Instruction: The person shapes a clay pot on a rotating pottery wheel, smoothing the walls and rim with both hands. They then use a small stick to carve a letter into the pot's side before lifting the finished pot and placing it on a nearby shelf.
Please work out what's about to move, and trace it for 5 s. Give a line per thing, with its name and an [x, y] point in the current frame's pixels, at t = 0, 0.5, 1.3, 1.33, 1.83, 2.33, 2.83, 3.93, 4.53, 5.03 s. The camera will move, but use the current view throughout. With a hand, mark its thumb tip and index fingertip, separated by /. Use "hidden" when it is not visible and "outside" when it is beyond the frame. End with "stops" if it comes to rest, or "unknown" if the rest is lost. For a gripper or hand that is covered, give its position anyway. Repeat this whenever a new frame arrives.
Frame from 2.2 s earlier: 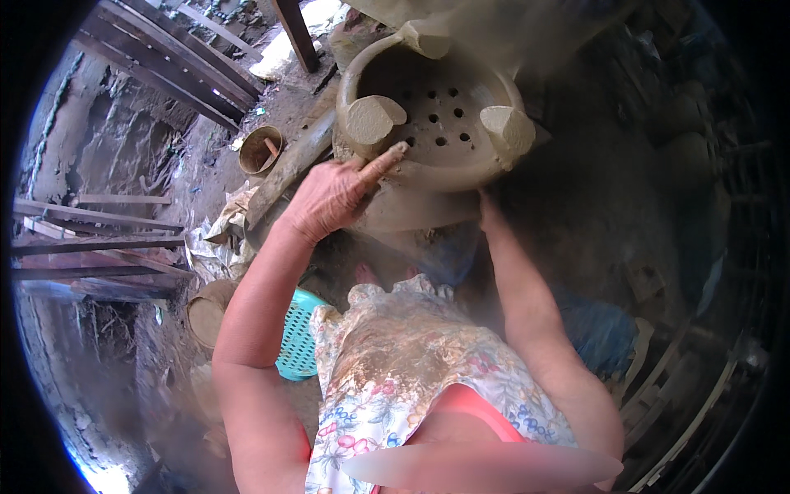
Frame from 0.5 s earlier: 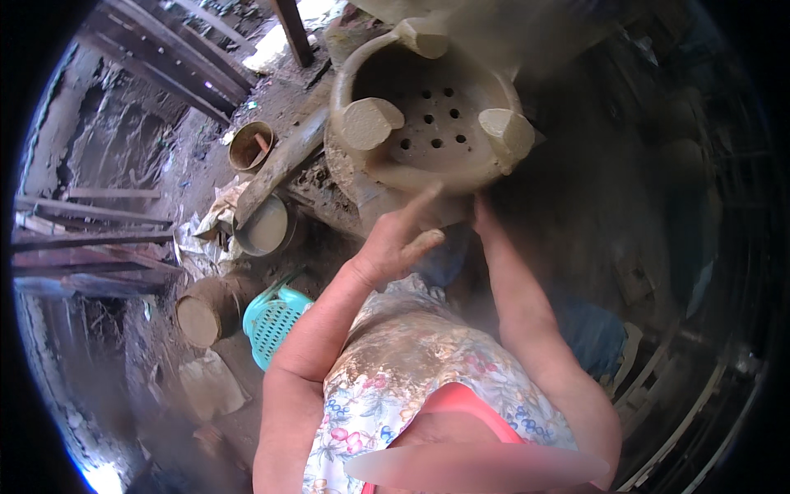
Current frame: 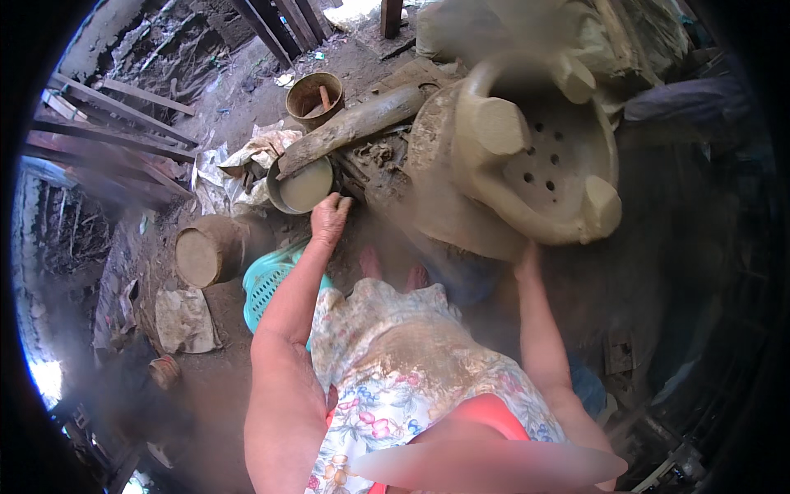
pottery wheel with muddy board: [444, 185] [444, 185] [444, 185] [444, 185] [444, 185] [444, 185] [444, 185] [458, 231] [484, 241] [456, 189]
left hand: [348, 200]/[341, 202] [314, 202]/[313, 201] [455, 180]/[462, 142] [471, 180]/[479, 139] [442, 101]/[464, 82] [499, 93]/[499, 61] [453, 106]/[449, 87] [466, 228]/[499, 187] [474, 233]/[497, 180] [490, 255]/[514, 205]
right hand: [532, 229]/[527, 226] [545, 246]/[535, 243] [536, 237]/[527, 231] [535, 237]/[526, 231] [522, 235]/[512, 230] [532, 233]/[524, 227] [529, 229]/[522, 224] [523, 215]/[519, 212] [515, 223]/[510, 219] [538, 210]/[528, 206]

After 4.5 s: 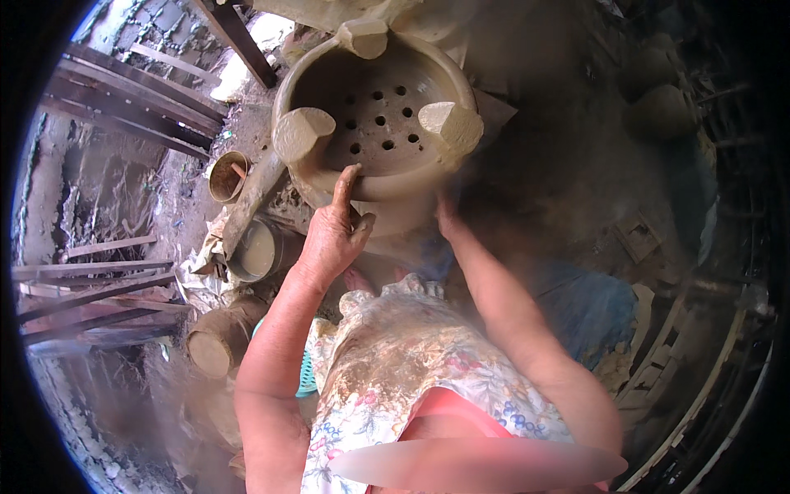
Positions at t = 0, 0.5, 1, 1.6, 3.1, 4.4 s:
pottery wheel with muddy board: [389, 220] [299, 204] [286, 199] [275, 199] [275, 199] [364, 206]
left hand: [362, 221]/[351, 167] [381, 232]/[352, 183] [366, 220]/[353, 162] [363, 217]/[348, 151] [342, 211]/[346, 158] [322, 194]/[294, 167]
right hand: [438, 182]/[438, 180] [445, 160]/[442, 160] [436, 179]/[439, 177] [438, 176]/[444, 174] [441, 178]/[440, 175] [457, 162]/[450, 155]

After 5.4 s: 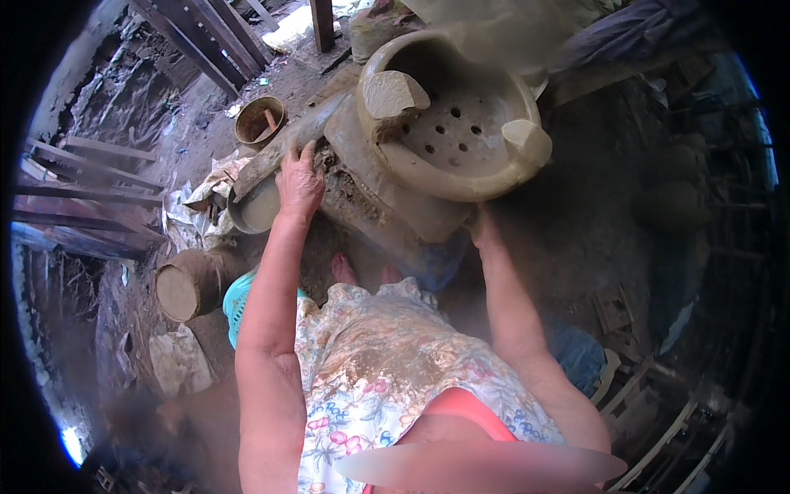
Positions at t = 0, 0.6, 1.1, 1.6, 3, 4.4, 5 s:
pottery wheel with muddy board: [401, 198] [406, 211] [407, 218] [409, 217] [392, 194] stops
left hand: [318, 153]/[303, 140] [412, 122]/[357, 124] [397, 197]/[389, 148] [371, 190]/[420, 147] [386, 207]/[418, 159] [344, 173]/[350, 165] [331, 126]/[328, 115]
right hand: [477, 192]/[471, 189] [457, 203]/[455, 199] [473, 198]/[468, 194] [485, 180]/[477, 177] [482, 184]/[477, 182] [474, 197]/[473, 197] [490, 195]/[486, 195]

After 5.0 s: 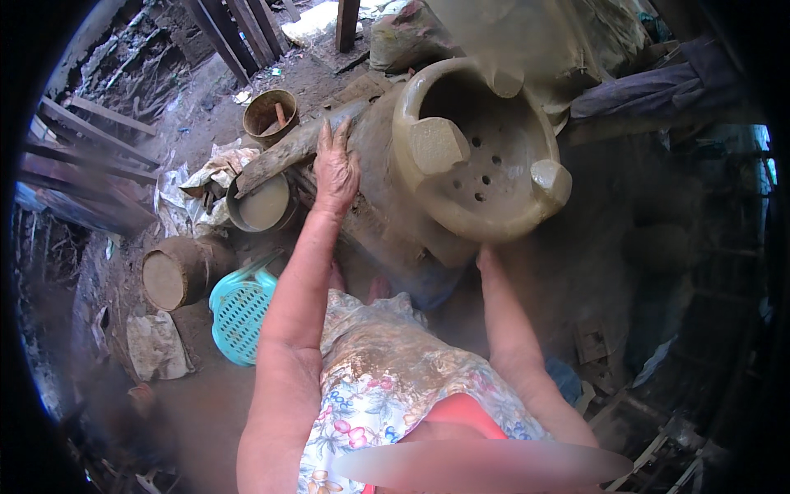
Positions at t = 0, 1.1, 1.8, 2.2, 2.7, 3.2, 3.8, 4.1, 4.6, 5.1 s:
pottery wheel with muddy board: [401, 204] [401, 204] [401, 204] [401, 204] [417, 230] [410, 225] [391, 211] [371, 205] [370, 195] [395, 208]
left hand: [353, 138]/[351, 125] [403, 90]/[393, 81] [356, 130]/[330, 91] [435, 154]/[433, 98] [438, 203]/[434, 173] [381, 199]/[425, 164] [477, 257]/[474, 191] [448, 245]/[459, 182] [424, 229]/[449, 177] [372, 145]/[378, 103]
right hand: [492, 223]/[486, 222] [494, 207]/[486, 205] [492, 214]/[486, 211] [488, 208]/[482, 206] [488, 206]/[483, 204] [490, 204]/[485, 201] [467, 226]/[457, 219] [472, 218]/[461, 215] [472, 223]/[465, 222] [464, 222]/[461, 221]

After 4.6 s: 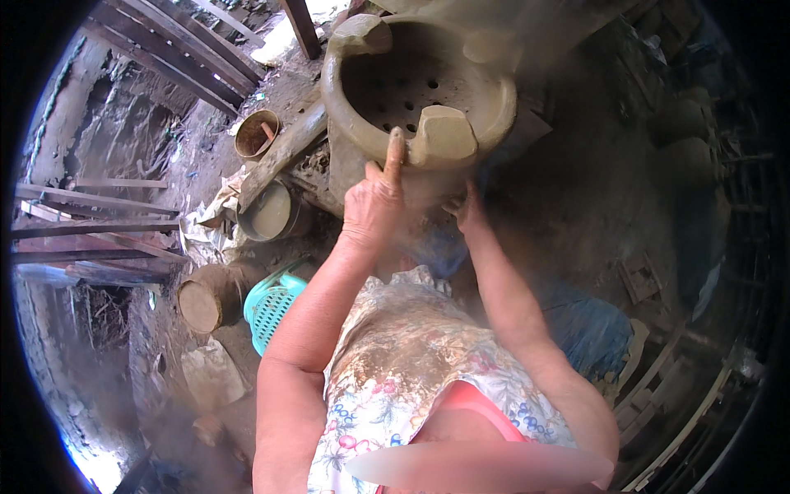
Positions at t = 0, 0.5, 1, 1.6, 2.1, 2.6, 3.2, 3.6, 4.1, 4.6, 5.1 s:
clay stove pot with three lugs: [418, 101] [419, 96] [418, 97] [426, 99] [424, 106] [431, 103] [443, 107] [443, 107] [443, 107] [438, 103] [422, 99]
pottery wheel with muddy board: [352, 175] [379, 181] [385, 189] [384, 191] [376, 198] [374, 170] [384, 157] [384, 157] [384, 157] [379, 164] [377, 177]
thin wooden stick: hidden hidden hidden hidden hidden hidden hidden hidden hidden [235, 252] [175, 196]
left hand: [398, 189]/[396, 130] [320, 127]/[311, 91] [326, 72]/[326, 65] [302, 58]/[337, 54] [315, 26]/[345, 33] [282, 166]/[292, 172] [281, 224]/[277, 222] [268, 207]/[263, 204] [261, 218]/[264, 218] [230, 247]/[234, 248] [188, 190]/[188, 185]
right hand: [465, 175]/[463, 178] [456, 177]/[458, 178] [468, 169]/[470, 173] [470, 174]/[461, 176] [467, 182]/[458, 178] [482, 175]/[470, 174] [508, 168]/[500, 171] [522, 165]/[517, 169] [519, 169]/[514, 172] [498, 176]/[494, 177] [477, 184]/[479, 186]

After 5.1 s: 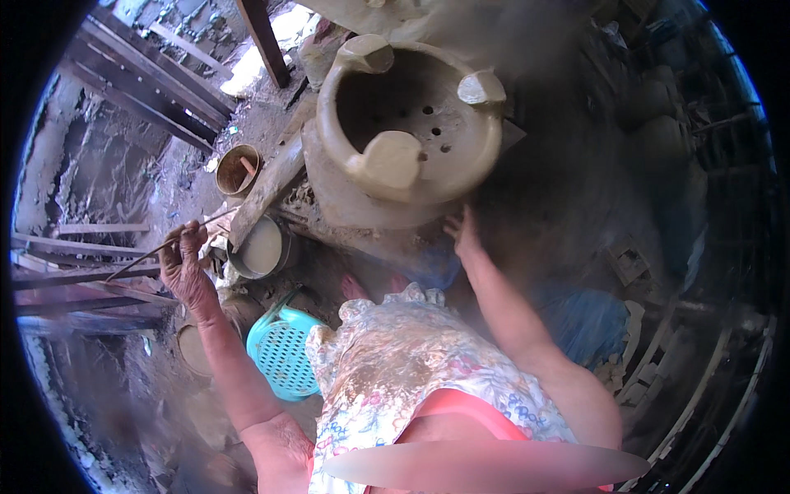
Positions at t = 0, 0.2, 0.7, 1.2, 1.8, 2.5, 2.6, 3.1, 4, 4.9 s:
pottery wheel with muddy board: [370, 204] [389, 211] [397, 226] [390, 209] [395, 209] [411, 206] stops
thin wooden stick: [170, 242] [149, 230] [234, 191] [258, 211] [277, 197] [310, 229] [309, 234] [319, 212] [349, 250] [295, 197]
left hand: [183, 235]/[182, 229] [168, 215]/[166, 208] [277, 179]/[279, 161] [326, 184]/[322, 162] [347, 166]/[352, 147] [348, 185]/[357, 166] [345, 192]/[350, 170] [360, 162]/[369, 144] [381, 191]/[385, 180] [352, 174]/[357, 159]
right hand: [463, 197]/[463, 198] [479, 171]/[483, 168] [457, 161]/[460, 160] [440, 191]/[446, 190] [435, 197]/[444, 197] stops

